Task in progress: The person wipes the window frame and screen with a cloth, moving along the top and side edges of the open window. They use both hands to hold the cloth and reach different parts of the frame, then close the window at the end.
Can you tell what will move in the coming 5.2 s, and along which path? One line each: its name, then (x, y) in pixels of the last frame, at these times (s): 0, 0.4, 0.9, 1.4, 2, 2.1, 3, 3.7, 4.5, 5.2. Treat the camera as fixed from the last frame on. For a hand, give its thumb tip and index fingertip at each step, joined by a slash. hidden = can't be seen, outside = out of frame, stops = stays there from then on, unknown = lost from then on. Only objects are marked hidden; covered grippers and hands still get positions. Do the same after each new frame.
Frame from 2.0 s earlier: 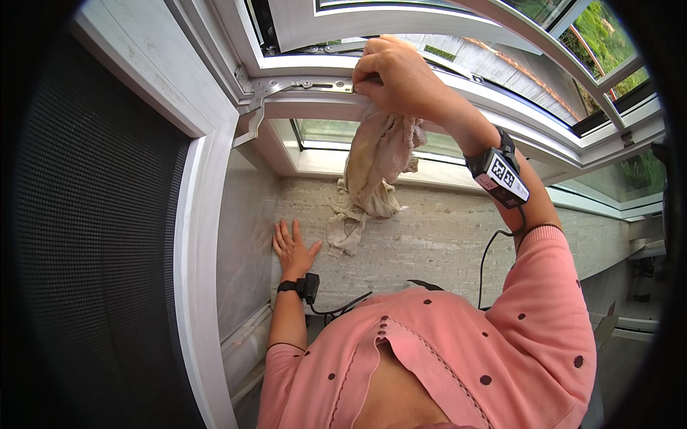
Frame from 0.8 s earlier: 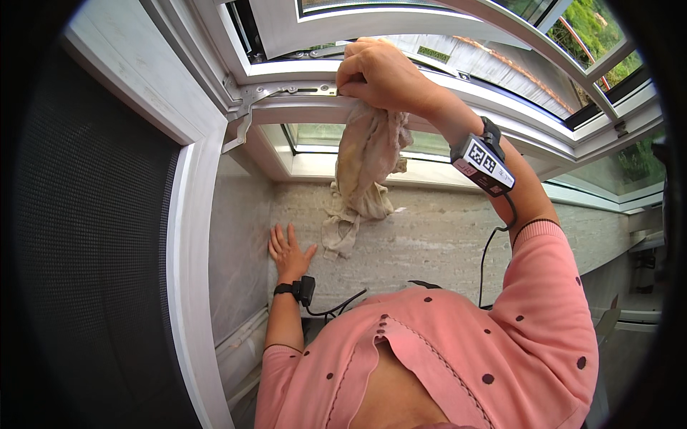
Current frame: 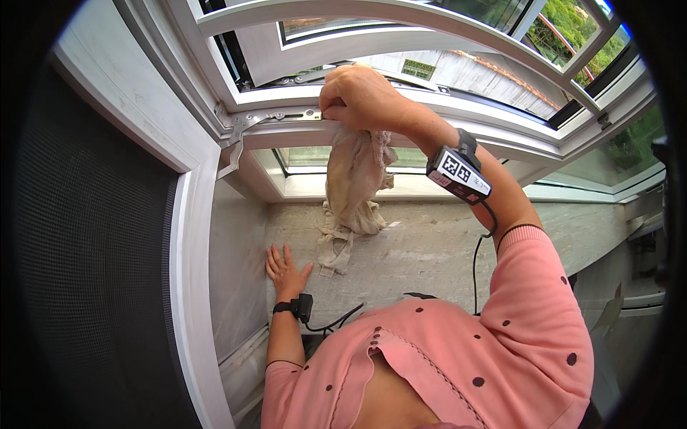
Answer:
beige cleaning cloth: (354, 188) (355, 188) (359, 176) (353, 180) (339, 174) (321, 182) (335, 184) (347, 197) (357, 194) (349, 198)
right hand: (330, 112)/(330, 109) (331, 104)/(332, 103) (376, 62)/(378, 63) (326, 106)/(309, 89) (289, 74)/(280, 71) (254, 84)/(247, 83) (339, 98)/(335, 95) (342, 125)/(334, 116) (349, 126)/(344, 114) (346, 122)/(342, 115)

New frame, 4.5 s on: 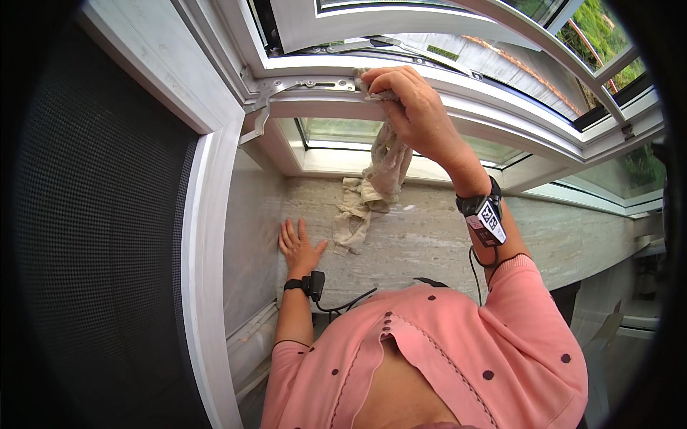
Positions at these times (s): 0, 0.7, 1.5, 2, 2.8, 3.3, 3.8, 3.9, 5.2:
beige cleaning cloth: (384, 172) (376, 175) (379, 173) (376, 175) (380, 163) (383, 163) (389, 173) (389, 171) (469, 198)
right hand: (381, 101)/(378, 88) (378, 96)/(375, 89) (382, 93)/(369, 85) (373, 106)/(367, 92) (369, 79)/(368, 74) (363, 78)/(371, 75) (368, 79)/(369, 79) (384, 81)/(384, 80) (577, 142)/(579, 143)

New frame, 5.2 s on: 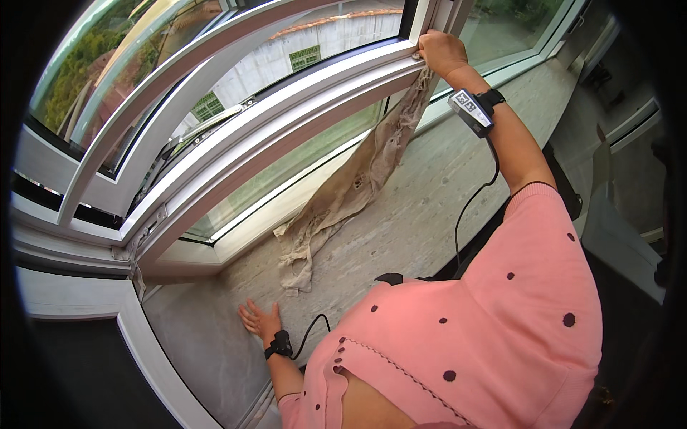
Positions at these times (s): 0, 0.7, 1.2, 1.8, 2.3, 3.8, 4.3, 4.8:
beige cleaning cloth: (360, 182) (389, 178) (384, 181) (398, 160) (387, 164) (327, 175) (374, 154) (415, 103)
right hand: (420, 47)/(424, 46) (453, 45)/(450, 35) (396, 68)/(387, 59) (442, 46)/(441, 36) (424, 58)/(420, 53) (243, 116)/(236, 108) (395, 52)/(387, 43) outside

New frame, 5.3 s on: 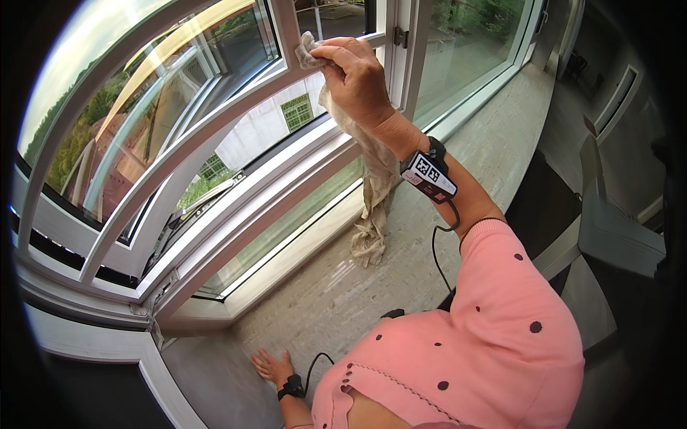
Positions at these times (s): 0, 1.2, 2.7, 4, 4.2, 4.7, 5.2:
beige cleaning cloth: (376, 172) (397, 166) (389, 187) (354, 223) (305, 271) (170, 296) (171, 299)
right hand: (327, 62)/(323, 55) (402, 68)/(395, 54) (406, 113)/(403, 106) (344, 154)/(336, 148) (258, 222)/(247, 221) (188, 315)/(175, 308) (187, 319)/(171, 313)

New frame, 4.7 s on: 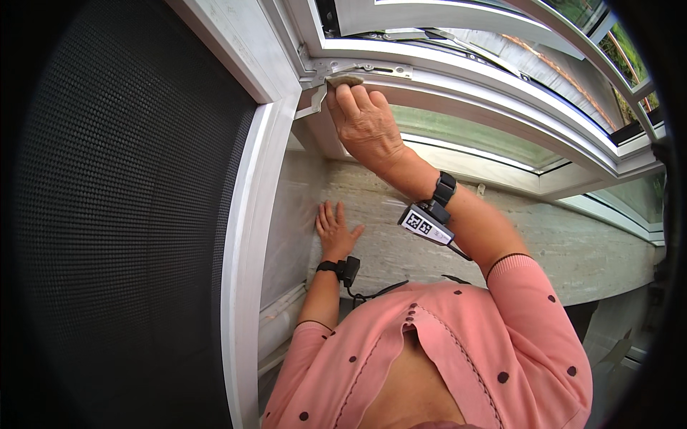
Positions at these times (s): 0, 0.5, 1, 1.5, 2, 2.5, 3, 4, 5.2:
beige cleaning cloth: (343, 82) (338, 85) (358, 143) (351, 137) (355, 124) (346, 140) (360, 101) (561, 169) (396, 92)
right hand: (341, 116)/(335, 96) (332, 117)/(323, 97) (315, 65)/(308, 55) (305, 52)/(299, 40) (307, 5)/outside (310, 43)/(310, 42) outside (611, 68)/(622, 50) outside

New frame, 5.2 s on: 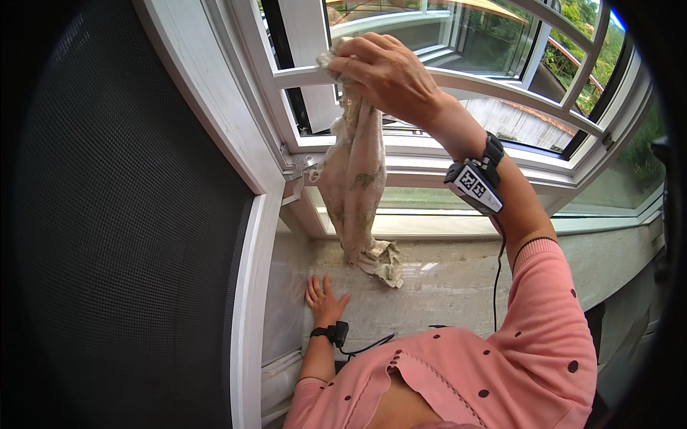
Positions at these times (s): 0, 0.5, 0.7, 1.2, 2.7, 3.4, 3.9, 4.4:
beige cleaning cloth: (354, 177) (347, 178) (362, 190) (464, 169) (522, 217) (335, 283) (300, 315) (324, 321)
white-framed mesh window screen: (140, 257) (140, 257) (140, 257) (140, 257) (140, 257) (140, 257) (140, 257) outside
left hand: (348, 296)/(324, 276) (344, 298)/(320, 276) (341, 298)/(318, 276) (334, 296)/(311, 273) (285, 389)/(278, 386) (301, 428)/(306, 422) outside outside
right hand: (340, 80)/(327, 71) (333, 87)/(329, 86) (315, 94)/(319, 94) (506, 103)/(504, 97) (524, 147)/(524, 137) (278, 176)/(273, 167) (259, 232)/(249, 226) (259, 231)/(251, 229)

